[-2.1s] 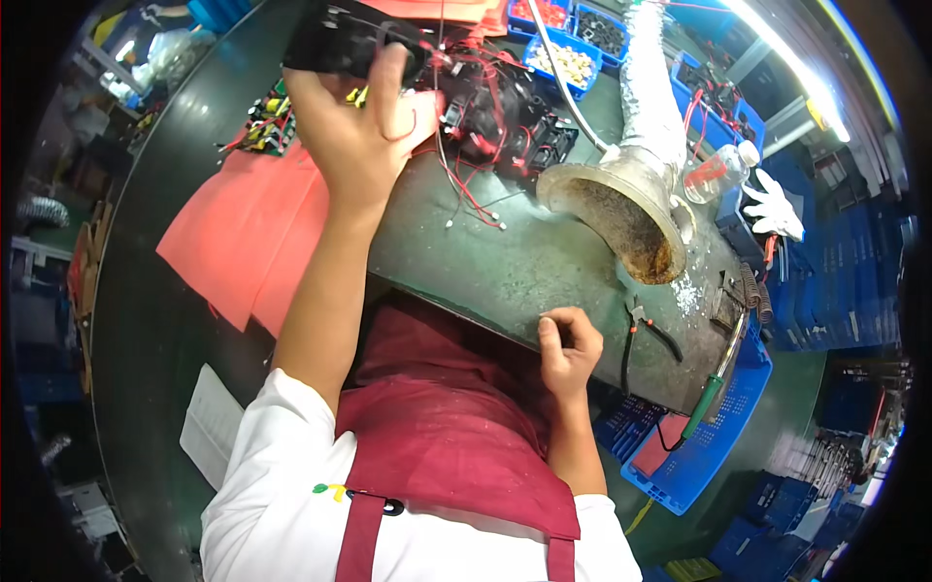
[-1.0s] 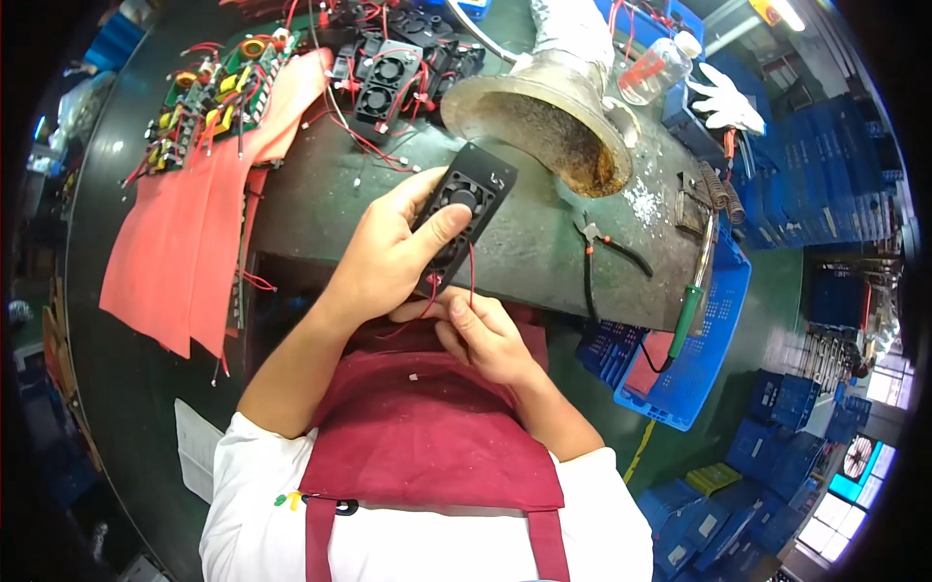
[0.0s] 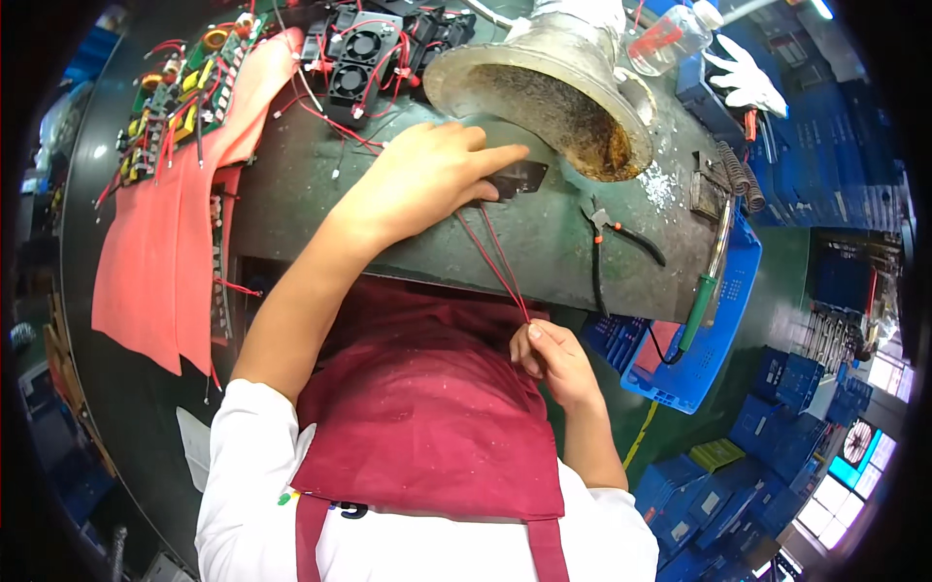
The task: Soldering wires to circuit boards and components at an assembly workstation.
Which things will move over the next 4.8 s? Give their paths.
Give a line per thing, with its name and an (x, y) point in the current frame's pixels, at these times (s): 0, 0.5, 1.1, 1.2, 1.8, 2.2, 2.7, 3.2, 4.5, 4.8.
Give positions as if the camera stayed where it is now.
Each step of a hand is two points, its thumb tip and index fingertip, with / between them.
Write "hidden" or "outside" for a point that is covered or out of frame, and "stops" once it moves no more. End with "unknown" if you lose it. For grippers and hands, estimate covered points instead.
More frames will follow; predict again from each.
green-handled soldering iron: (709, 279) (709, 279) (709, 279) (709, 279) (725, 324) (727, 350) (517, 359) (453, 309) (448, 303) (443, 315)
silver solder wire: (303, 79) (303, 79) (313, 101) (310, 95) (273, 149) (281, 155) (296, 154) stops
left hand: (485, 193)/(516, 146) (416, 199)/(401, 144) (393, 167)/(372, 136) (381, 159)/(366, 134) (367, 213)/(362, 205) (381, 200)/(374, 197) (403, 201)/(398, 198) (406, 203)/(399, 203) (401, 195)/(394, 192) (406, 197)/(398, 192)
right hand: (531, 327)/(526, 357) (531, 314)/(511, 319) (705, 350)/(684, 334) (707, 348)/(685, 335) (719, 372)/(716, 351) (732, 394)/(723, 359) (538, 387)/(568, 364) (471, 326)/(489, 316) (471, 325)/(489, 312) (470, 338)/(489, 326)

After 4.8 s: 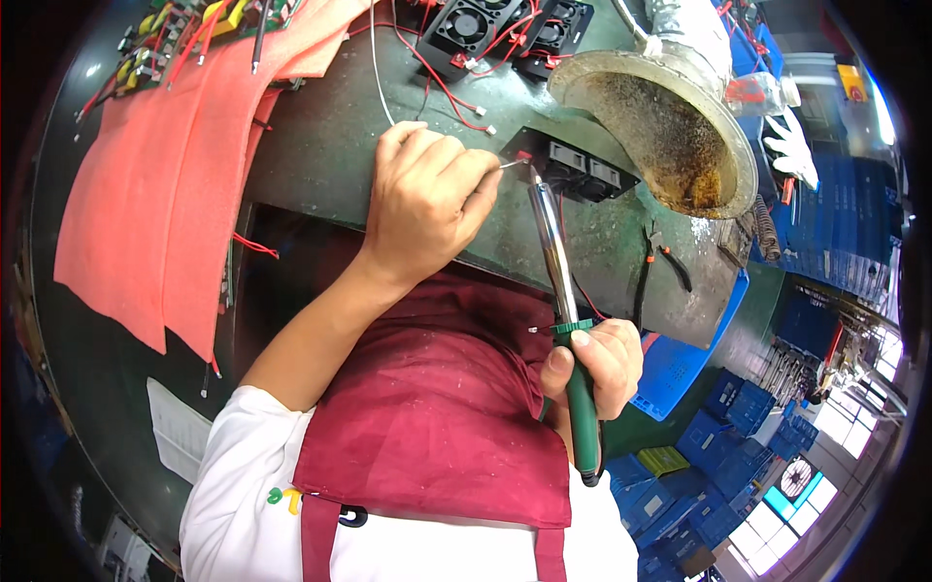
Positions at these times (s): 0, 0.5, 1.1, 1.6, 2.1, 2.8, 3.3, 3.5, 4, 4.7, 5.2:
green-handled soldering iron: (571, 330) (563, 317) (576, 332) (704, 340) (715, 306) stops
silver solder wire: (382, 93) (384, 94) (376, 91) (445, 8) outside outside outside outside outside hidden hidden
green circuit board with yellow transformers: (233, 17) (233, 17) (233, 17) (233, 17) (233, 17) outside hidden hidden hidden (82, 98) (62, 307)
green circuit board with yellow transformers: (150, 51) (150, 51) (150, 51) (150, 51) (150, 51) (150, 51) (150, 51) (150, 51) (150, 51) (150, 51) outside
left hand: (490, 175)/(489, 167) (494, 177)/(492, 168) (488, 171)/(479, 166) (386, 47)/(384, 56) (494, 31)/outside outside unknown
right hand: (554, 345)/(579, 337) (542, 327)/(566, 324) (558, 350)/(590, 341) (710, 375)/(706, 341) (710, 357)/(712, 310) (724, 381)/(724, 329) (721, 387)/(706, 330) (670, 366)/(636, 298) (532, 346)/(529, 296) unknown

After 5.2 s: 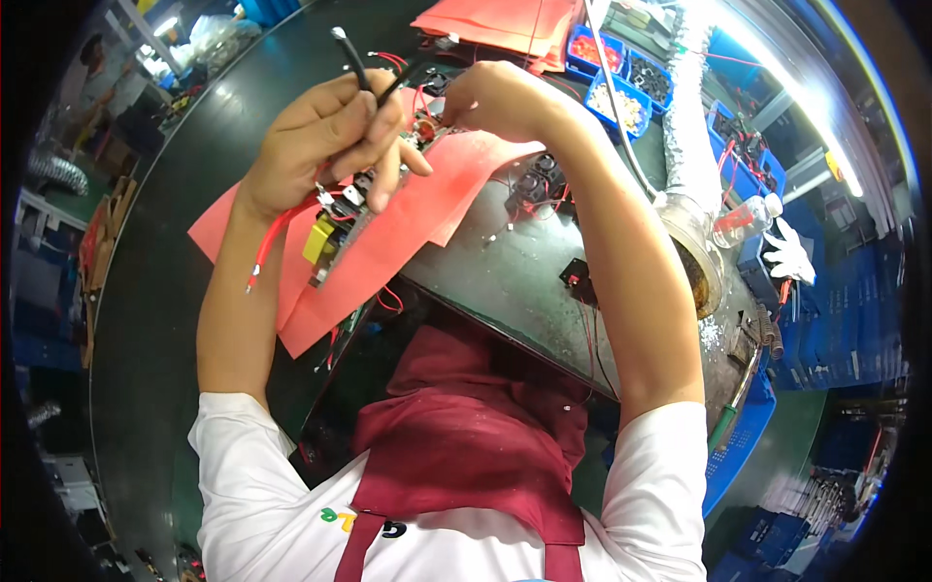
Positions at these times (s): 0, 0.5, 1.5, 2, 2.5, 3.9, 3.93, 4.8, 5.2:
green circuit board with yellow transformers: (339, 230) (366, 231) (536, 312) (519, 397) (521, 396) (531, 385) (532, 385) (535, 378) (535, 377)
green circuit board with yellow transformers: (415, 124) (361, 92) (367, 118) (371, 131) stops
left hand: (360, 86)/(387, 131) (392, 107)/(418, 144) (446, 114)/(496, 118) (456, 345)/(468, 342) (490, 295)/(496, 310) (558, 303)/(562, 304) stops
right hand: (455, 120)/(451, 110) (447, 79)/(441, 72) (510, 398)/(502, 284) (582, 372)/(525, 364) (574, 378)/(529, 370) (560, 401)/(542, 393) (561, 399)/(542, 391) (587, 337)/(588, 304) (585, 340)/(588, 321)

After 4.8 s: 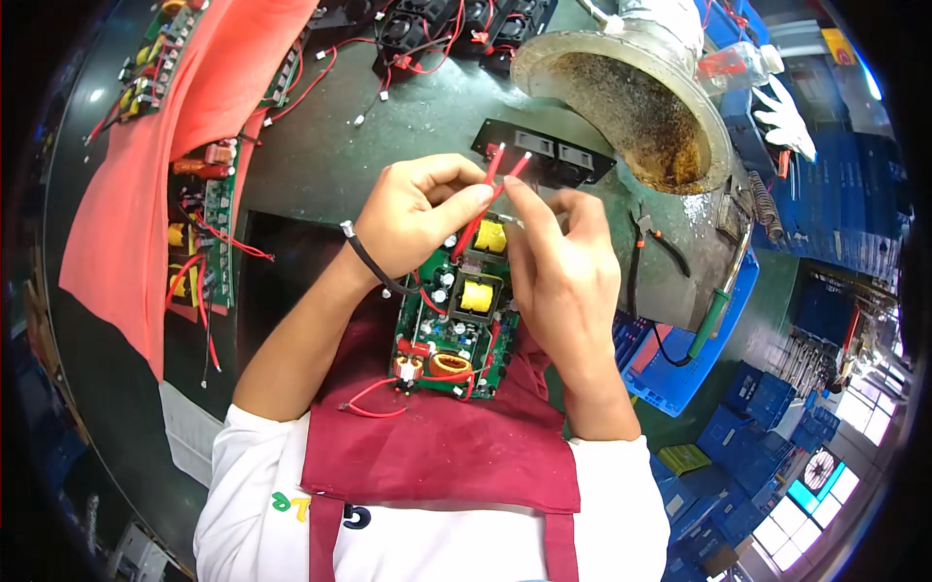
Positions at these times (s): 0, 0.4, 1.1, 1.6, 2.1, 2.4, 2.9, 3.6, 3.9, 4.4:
green-handled soldering iron: (722, 294) (722, 294) (722, 294) (723, 295) (742, 347) (727, 363) (595, 307) (590, 283) stops
left hand: (484, 194)/(492, 191) (483, 196)/(489, 188) (472, 184)/(468, 175) (473, 188)/(458, 182) stops
right hand: (528, 233)/(520, 188) (525, 239)/(524, 215) (668, 335)/(650, 327) (715, 357)/(693, 342) (725, 385)/(720, 370) (749, 399)/(732, 365) (615, 363)/(616, 309) (595, 335)/(610, 285) (594, 327)/(610, 276) (591, 330)/(610, 277)

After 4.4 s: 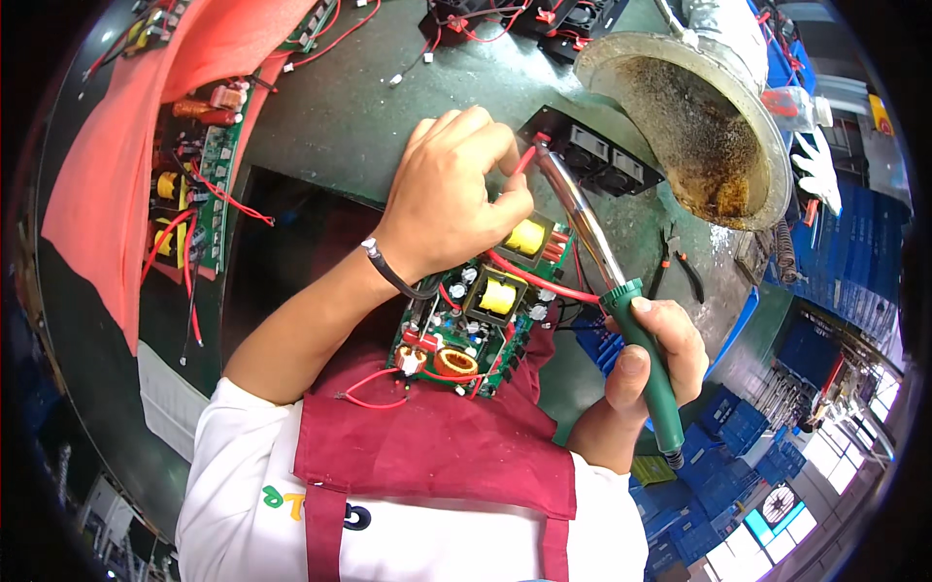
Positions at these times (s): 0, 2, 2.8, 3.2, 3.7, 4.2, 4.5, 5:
green-handled soldering iron: (622, 295) (614, 309) (690, 177) (686, 163) (686, 163) (687, 166) (689, 172) (741, 347)
left hand: (514, 180)/(498, 174) (509, 177)/(498, 167) (506, 180)/(494, 173) (505, 179)/(493, 172) (522, 184)/(516, 159) (530, 187)/(533, 166) (529, 158)/(522, 152) (527, 168)/(510, 175)
right hand: (621, 356)/(644, 300) (609, 379)/(629, 316) (629, 201)/(665, 190) (627, 180)/(665, 166) (628, 180)/(665, 171) (628, 184)/(666, 171) (635, 191)/(671, 176) (755, 399)/(764, 357)

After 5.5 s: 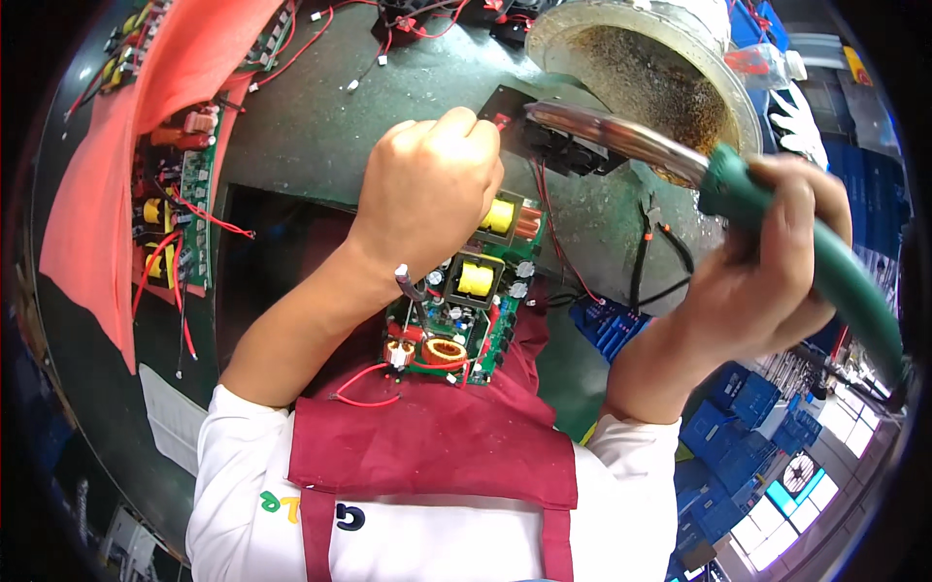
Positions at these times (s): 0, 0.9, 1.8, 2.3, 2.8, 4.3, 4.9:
black dual-fan panel with red wires: (553, 138) (553, 138) (553, 138) (553, 138) (553, 138) (554, 135) (593, 132)
green-handled soldering iron: (724, 182) (596, 74) (580, 69) (582, 70) (672, 109) (648, 145) (669, 161)
left hand: (489, 158)/(473, 163) (489, 148)/(470, 157) (489, 148)/(474, 155) (489, 150)/(474, 154) (486, 149)/(472, 155) (489, 146)/(469, 153) (505, 181)/(492, 171)
right hand: (787, 185)/(765, 154) (620, 30)/(621, 41) (596, 44)/(593, 47) (596, 44)/(591, 42) (735, 86)/(716, 68) (625, 177)/(626, 160) (666, 175)/(652, 151)

